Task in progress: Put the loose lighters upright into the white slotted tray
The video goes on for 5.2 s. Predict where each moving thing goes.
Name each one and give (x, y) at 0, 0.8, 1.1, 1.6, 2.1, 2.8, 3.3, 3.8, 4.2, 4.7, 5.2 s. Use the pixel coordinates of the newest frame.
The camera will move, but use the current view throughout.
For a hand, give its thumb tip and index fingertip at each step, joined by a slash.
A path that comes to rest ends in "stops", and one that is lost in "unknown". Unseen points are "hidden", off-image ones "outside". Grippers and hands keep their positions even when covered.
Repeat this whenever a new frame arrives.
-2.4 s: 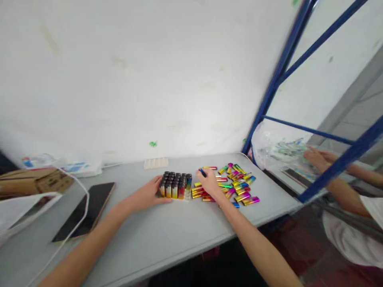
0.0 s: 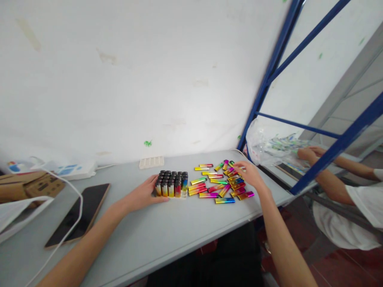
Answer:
blue and gold lighter: hidden hidden hidden (238, 180) (224, 156) (195, 169) (196, 173) (191, 184) (186, 185) stops
blue and gold lighter: hidden hidden hidden hidden (242, 176) (242, 176) (242, 176) (242, 176) (242, 176) (244, 174) (235, 165)
right hand: (234, 167)/(232, 167) (242, 170)/(239, 169) (245, 180)/(238, 176) (237, 180)/(234, 179) (228, 149)/(225, 151) (193, 160)/(192, 171) (195, 164)/(190, 175) (188, 183)/(192, 188) (183, 193)/(192, 196) (245, 171)/(247, 169) (233, 163)/(234, 163)

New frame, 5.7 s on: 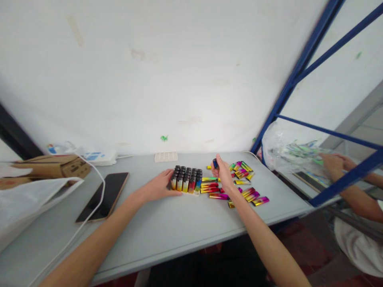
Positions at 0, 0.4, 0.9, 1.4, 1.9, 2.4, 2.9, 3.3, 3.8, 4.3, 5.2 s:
white slotted tray packed with lighters: (186, 184) (186, 184) (186, 184) (186, 184) (186, 184) (179, 180) (191, 162) (193, 159) stops
white slotted tray: (166, 157) (166, 157) (166, 157) (166, 157) (166, 157) (166, 157) (166, 157) (172, 156) (179, 189) (190, 183) (188, 184)
blue and gold lighter: (215, 165) (215, 170) (213, 171) (205, 183) (199, 185) (190, 182) (202, 162) (203, 158) stops
left hand: (182, 194)/(182, 175) (182, 193)/(182, 174) (181, 193)/(182, 174) (181, 193)/(182, 174) (182, 194)/(183, 175) (175, 189)/(171, 175) (189, 169)/(183, 162) (177, 163)/(167, 151) (168, 197)/(171, 194) (182, 191)/(184, 179) (179, 194)/(177, 178)
right hand: (214, 156)/(214, 170) (211, 162)/(213, 175) (211, 162)/(210, 174) (201, 180)/(208, 184) (194, 190)/(203, 190) (214, 171)/(213, 169) unknown

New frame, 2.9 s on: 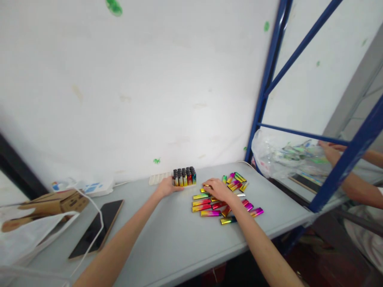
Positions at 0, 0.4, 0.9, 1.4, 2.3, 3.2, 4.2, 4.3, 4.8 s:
white slotted tray: (160, 179) (165, 176) (170, 210) (181, 202) (180, 203) (190, 204) stops
green and gold lighter: hidden (202, 194) (202, 194) (202, 194) (203, 193) (192, 183) (182, 191) stops
left hand: (184, 187)/(178, 180) (171, 182)/(162, 171) (161, 220)/(165, 216) (175, 211)/(177, 199) (172, 214)/(171, 198) (185, 216)/(181, 200) stops

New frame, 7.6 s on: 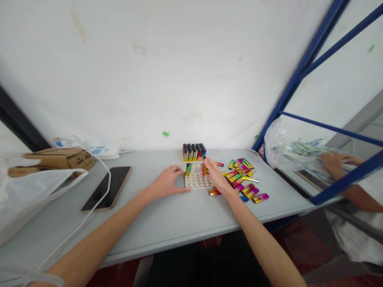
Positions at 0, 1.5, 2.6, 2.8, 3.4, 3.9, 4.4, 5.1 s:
orange and gold lighter: (204, 169) (188, 172) (188, 172) (188, 172) (188, 172) (188, 172) hidden hidden
red and gold lighter: (218, 164) (217, 163) (207, 168) (209, 169) (197, 173) (192, 175) (188, 173) (188, 173)
magenta and gold lighter: (217, 192) (217, 192) (217, 192) (217, 192) (217, 192) (217, 192) (217, 192) (216, 184)
right hand: (205, 158)/(199, 165) (220, 166)/(219, 165) (204, 157)/(203, 170) (207, 159)/(210, 172) (194, 171)/(195, 172) (190, 174)/(193, 177) (196, 172)/(201, 180) (218, 183)/(215, 183)

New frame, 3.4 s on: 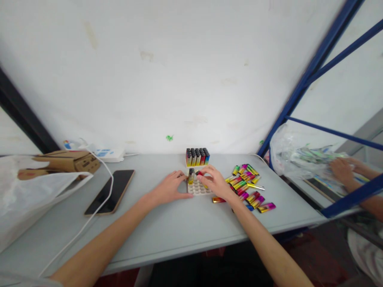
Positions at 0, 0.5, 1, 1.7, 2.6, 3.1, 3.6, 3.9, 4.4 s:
red and gold lighter: (200, 178) (195, 179) (190, 177) (190, 177) (190, 177) (190, 177) (190, 177) hidden hidden
magenta and gold lighter: (221, 199) (221, 199) (221, 199) (219, 189) (203, 166) (204, 171) (195, 179) (192, 181) (191, 181)
right hand: (198, 175)/(198, 176) (193, 179)/(196, 181) (200, 177)/(204, 184) (222, 188)/(218, 188) (201, 160)/(203, 170) (199, 167)/(199, 174) (190, 181)/(193, 182) (188, 187)/(194, 186) (230, 176)/(226, 174)

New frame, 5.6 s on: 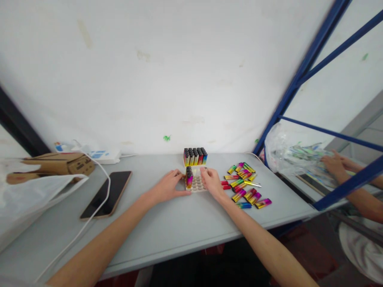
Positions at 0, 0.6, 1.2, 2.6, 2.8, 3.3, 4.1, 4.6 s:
silver and gold lighter: (205, 172) (198, 181) (191, 185) (188, 186) stops
green and gold lighter: (232, 169) (232, 169) (232, 169) (205, 165) (204, 171) (200, 172) (194, 174) (192, 174)
right hand: (199, 166)/(204, 178) (193, 176)/(199, 183) (187, 191)/(195, 190) (197, 162)/(201, 171) (197, 169)/(204, 176) (196, 169)/(198, 174) (191, 174)/(196, 177) (197, 175)/(197, 173)

